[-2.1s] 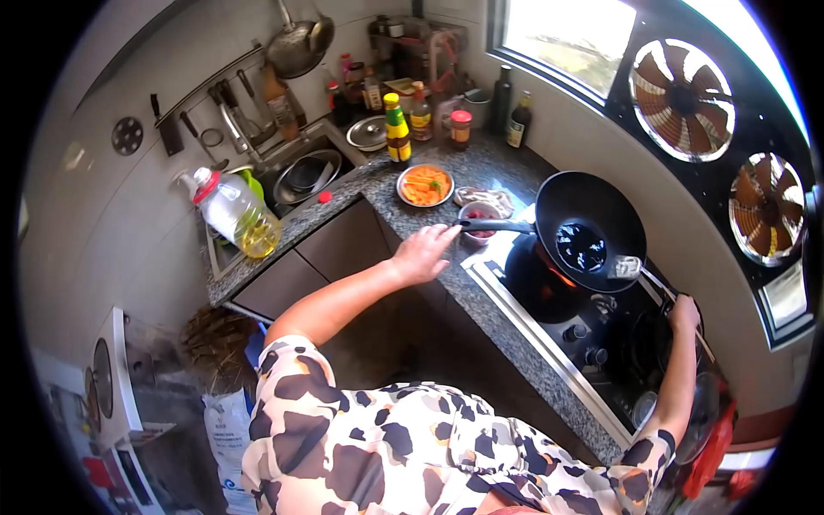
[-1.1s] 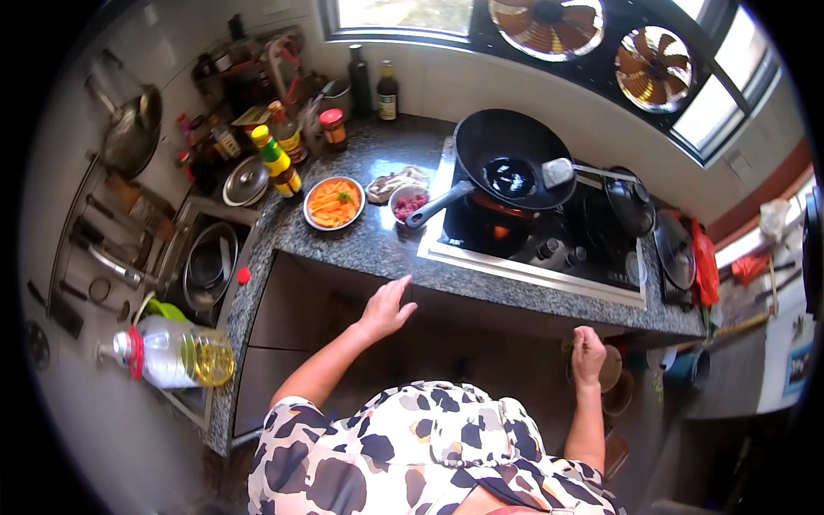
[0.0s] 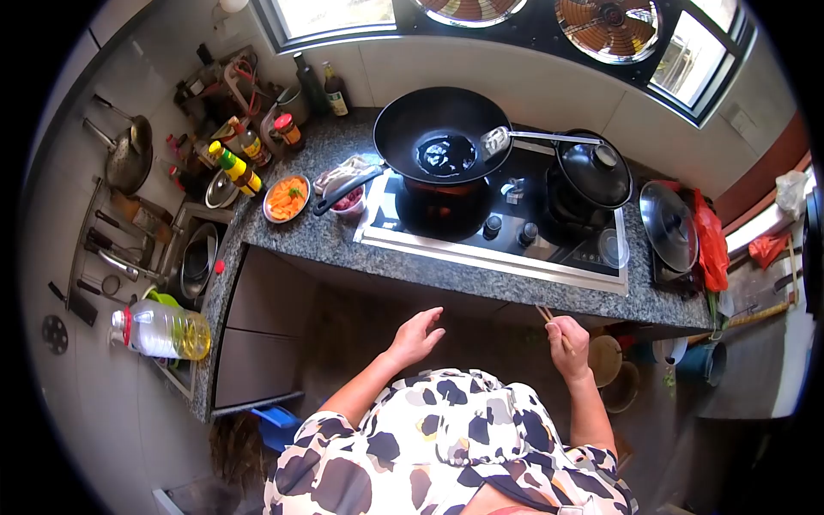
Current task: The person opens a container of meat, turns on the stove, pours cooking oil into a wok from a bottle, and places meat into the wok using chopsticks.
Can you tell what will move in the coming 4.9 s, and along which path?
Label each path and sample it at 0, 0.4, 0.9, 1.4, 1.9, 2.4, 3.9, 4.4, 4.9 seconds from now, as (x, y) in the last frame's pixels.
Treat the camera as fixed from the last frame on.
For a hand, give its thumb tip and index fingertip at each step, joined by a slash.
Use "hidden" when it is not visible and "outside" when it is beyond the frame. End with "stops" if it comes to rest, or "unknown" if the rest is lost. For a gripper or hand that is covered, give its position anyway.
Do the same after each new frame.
pair of wooden chopsticks: (554, 327) (552, 330) (485, 335) (412, 322) (360, 287) (392, 329) (448, 290) (358, 279) (170, 333)
left hand: (441, 333)/(440, 310) (411, 322)/(407, 303) (347, 239)/(329, 217) (329, 196)/(336, 194) (330, 202)/(339, 194) (327, 204)/(334, 200) (317, 174)/(323, 167) (272, 276)/(278, 261) (221, 370)/(218, 360)
right hand: (552, 323)/(553, 328) (547, 321)/(547, 327) (497, 343)/(492, 344) (408, 346)/(404, 346) (351, 316)/(352, 313) (371, 335)/(383, 340) (448, 291)/(456, 298) (348, 270)/(361, 281) (170, 335)/(156, 328)

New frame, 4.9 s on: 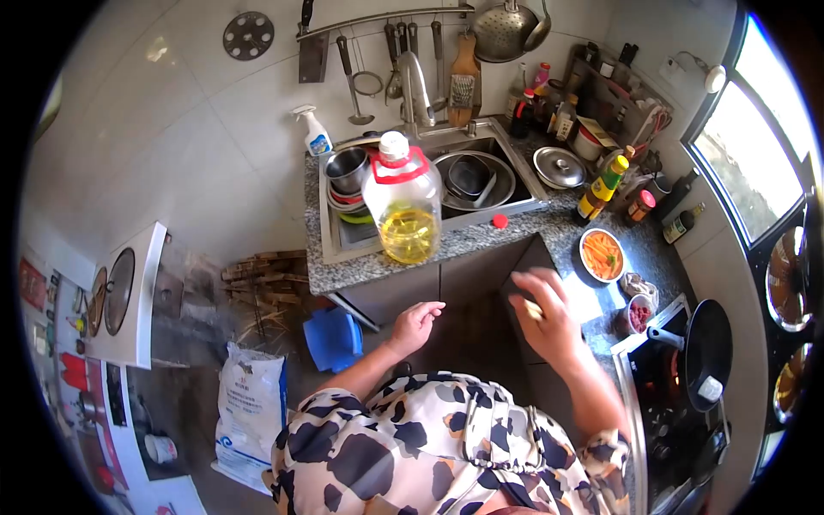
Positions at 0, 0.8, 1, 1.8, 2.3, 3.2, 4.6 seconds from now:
large plastic cooking oil bottle: (403, 203) (436, 234) (457, 290) (621, 387) (650, 353) (670, 341) (680, 362)
pair of wooden chopsticks: (532, 309) (510, 231) (544, 313) (669, 447) (688, 411) (696, 398) (729, 395)
left hand: (429, 314)/(441, 306) (402, 280)/(415, 281) (435, 307)/(447, 292) (605, 391)/(606, 369) (661, 328)/(656, 339) (708, 303)/(682, 324) (659, 344)/(652, 362)
right hand: (517, 301)/(519, 278) (454, 183)/(477, 189) (505, 270)/(525, 272) (651, 440)/(687, 418) (677, 413)/(699, 397) (687, 401)/(703, 388) (713, 407)/(741, 383)

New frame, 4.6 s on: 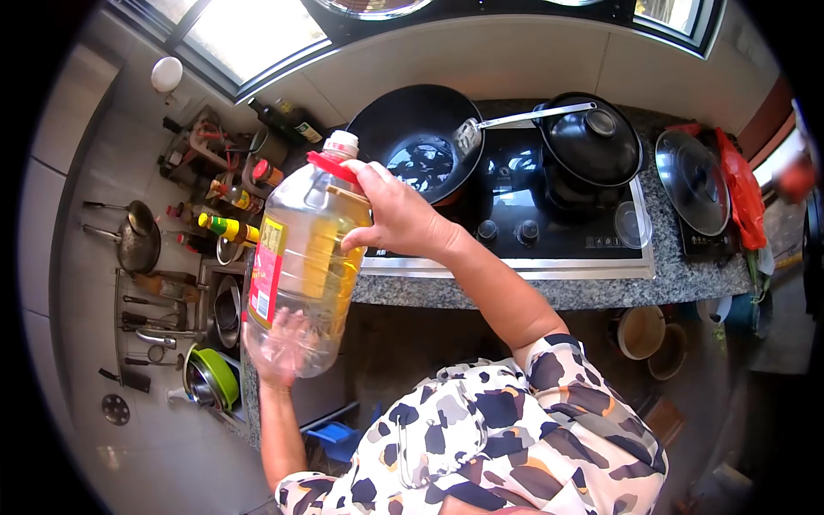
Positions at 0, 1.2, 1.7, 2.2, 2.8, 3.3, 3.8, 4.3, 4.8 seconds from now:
large plastic cooking oil bottle: (305, 264) (212, 411) (207, 416) (216, 417) stops
pair of wooden chopsticks: (354, 197) (193, 409) (197, 417) (271, 372) (401, 356) (336, 330) (289, 323) (287, 327) (318, 356)
small plastic container of raw meat: (322, 240) (322, 240) (322, 240) (322, 240) (335, 230) (313, 285) (293, 305) (268, 323) (288, 329)
left hand: (244, 322)/(285, 309) (249, 422)/(236, 420) (249, 422)/(236, 420) (287, 411)/(288, 410) (327, 231)/(332, 239) (308, 289)/(312, 296) (299, 312)/(308, 303) (267, 318)/(285, 300) (284, 318)/(305, 307)
right hand: (346, 245)/(347, 165) (189, 426)/(182, 423) (193, 436)/(186, 430) (266, 378)/(271, 370) (394, 350)/(399, 350) (336, 338)/(343, 339) (291, 325)/(293, 324) (292, 324)/(294, 328) (323, 358)/(322, 353)

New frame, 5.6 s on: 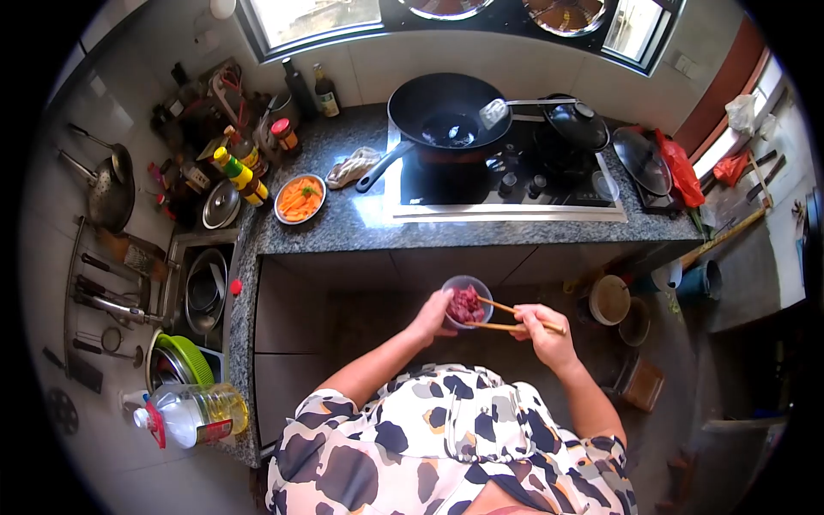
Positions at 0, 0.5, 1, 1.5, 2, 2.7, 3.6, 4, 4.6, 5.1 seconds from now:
pair of wooden chopsticks: (518, 319) (566, 357) (565, 295) (518, 200) (518, 108) (544, 96) (489, 224) (495, 220) (496, 225) (502, 226)
small plastic container of raw meat: (466, 303) (535, 325) (523, 270) (461, 166) (462, 88) (496, 96) (469, 224) (472, 221) (476, 226) (476, 231)
left hand: (450, 290)/(455, 291) (514, 309)/(516, 309) (494, 251)/(499, 249) (433, 150)/(442, 156) (429, 73)/(438, 84) (452, 97)/(465, 102) (431, 252)/(441, 241) (433, 249)/(444, 238) (435, 254)/(446, 242) (438, 256)/(444, 247)
right hand: (527, 314)/(517, 316) (572, 355)/(568, 358) (588, 288)/(571, 290) (539, 194)/(524, 196) (534, 98)/(523, 102) (543, 90)/(534, 96) (506, 185)/(505, 174) (506, 186)/(506, 175) (506, 187)/(506, 177) (519, 217)/(501, 181)

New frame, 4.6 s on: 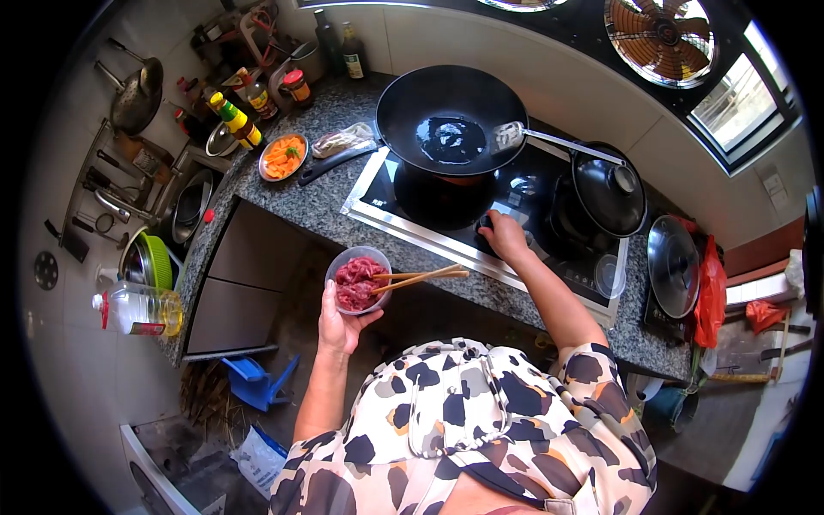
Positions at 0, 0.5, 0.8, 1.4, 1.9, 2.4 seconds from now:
pair of wooden chopsticks: (420, 277) (426, 281) (422, 288) (397, 292) (382, 264) (394, 260)
small plastic container of raw meat: (359, 281) (361, 284) (366, 280) (351, 268) (339, 264) (329, 268)
left hand: (327, 282)/(356, 271) (330, 285)/(355, 274) (336, 279)/(360, 271) (320, 262)/(346, 254) (308, 259)/(333, 252) (298, 260)/(323, 253)
right hand: (481, 230)/(489, 218) (442, 284)/(442, 233) (424, 313)/(419, 260) (402, 301)/(397, 298) (406, 265)/(395, 265) (422, 238)/(411, 250)

